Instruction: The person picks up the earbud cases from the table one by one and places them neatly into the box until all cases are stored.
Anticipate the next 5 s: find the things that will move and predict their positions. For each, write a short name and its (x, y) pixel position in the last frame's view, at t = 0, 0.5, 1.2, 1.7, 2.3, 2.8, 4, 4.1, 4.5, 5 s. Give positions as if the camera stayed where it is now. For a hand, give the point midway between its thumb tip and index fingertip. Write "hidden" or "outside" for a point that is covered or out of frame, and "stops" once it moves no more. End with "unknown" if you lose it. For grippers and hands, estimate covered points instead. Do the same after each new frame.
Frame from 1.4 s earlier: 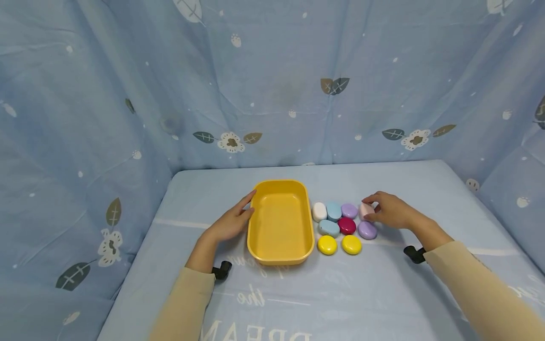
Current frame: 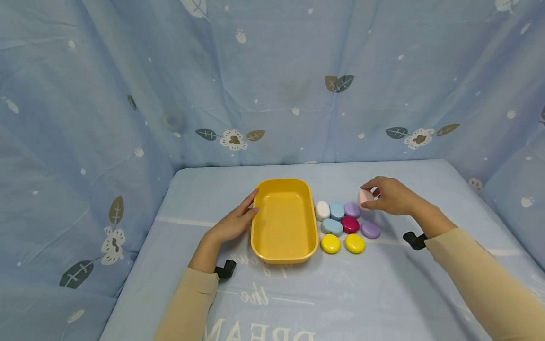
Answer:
pink earbud case: (365, 197) (357, 190) (335, 185) (320, 184) (302, 187) (296, 194) (294, 199) stops
right hand: (359, 198) (352, 191) (330, 185) (313, 186) (296, 189) (289, 194) (290, 203) stops

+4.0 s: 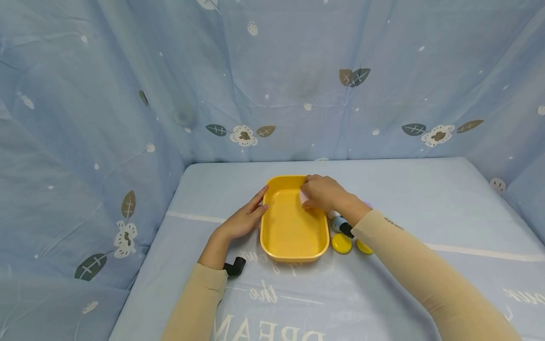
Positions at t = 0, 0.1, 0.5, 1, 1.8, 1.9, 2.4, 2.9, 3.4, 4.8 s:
right hand: (300, 201) (300, 201) (301, 203) (301, 204) (312, 196) (316, 198) (334, 215) (340, 225) (338, 228) (335, 216)

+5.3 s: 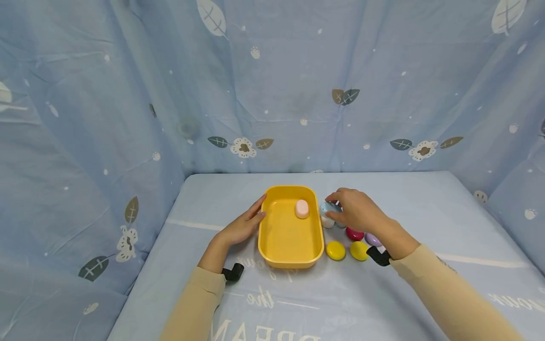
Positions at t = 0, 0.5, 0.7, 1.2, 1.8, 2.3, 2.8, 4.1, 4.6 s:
light blue earbud case: (330, 208) (317, 203) (312, 204) (306, 207) (304, 215) (303, 218) stops
right hand: (323, 210) (310, 205) (305, 206) (299, 208) (296, 216) (296, 219) (295, 221) (297, 221) (306, 218)

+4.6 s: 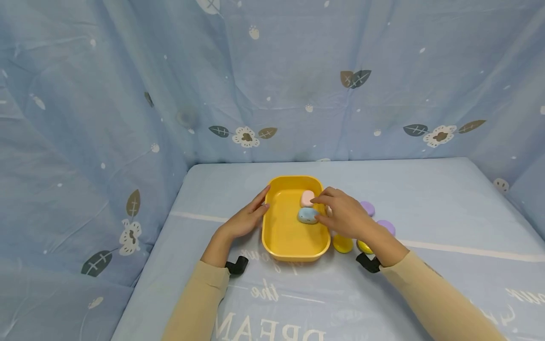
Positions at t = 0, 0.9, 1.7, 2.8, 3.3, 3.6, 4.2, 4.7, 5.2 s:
round yellow earbud case: (343, 243) (343, 243) (341, 241) (339, 219) (325, 214) (317, 218) (312, 222) (311, 227) (309, 230)
right hand: (311, 211) (332, 230) (333, 247) (331, 222) (318, 217) (309, 219) (304, 224) (304, 229) (303, 232)

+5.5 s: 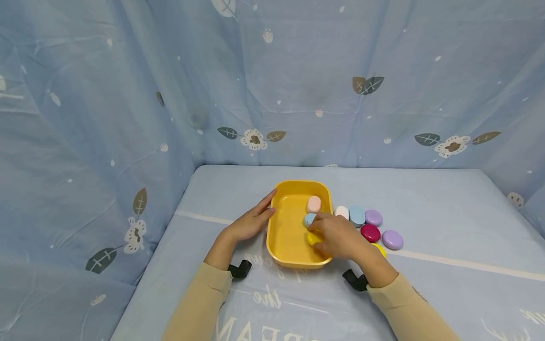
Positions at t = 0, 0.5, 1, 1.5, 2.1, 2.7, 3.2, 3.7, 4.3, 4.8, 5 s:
right hand: (309, 240) (309, 242) (308, 242) (308, 240) (313, 223) (332, 204) (346, 203) (350, 211) stops

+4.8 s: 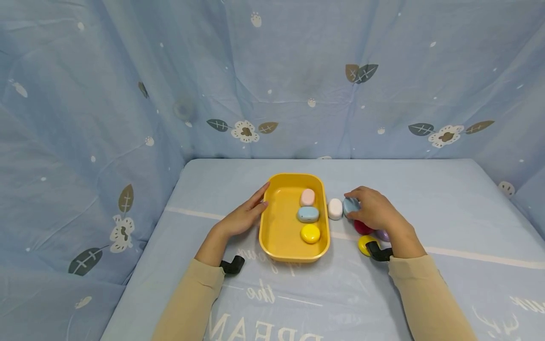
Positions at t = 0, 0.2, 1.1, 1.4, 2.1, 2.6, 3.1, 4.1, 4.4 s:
light blue earbud case: (352, 206) (351, 204) (337, 201) (329, 205) (308, 222) (302, 235) (300, 244) (303, 247) (303, 249)
right hand: (344, 206) (344, 205) (331, 202) (322, 207) (303, 225) (297, 236) (295, 244) (297, 250) (299, 252)

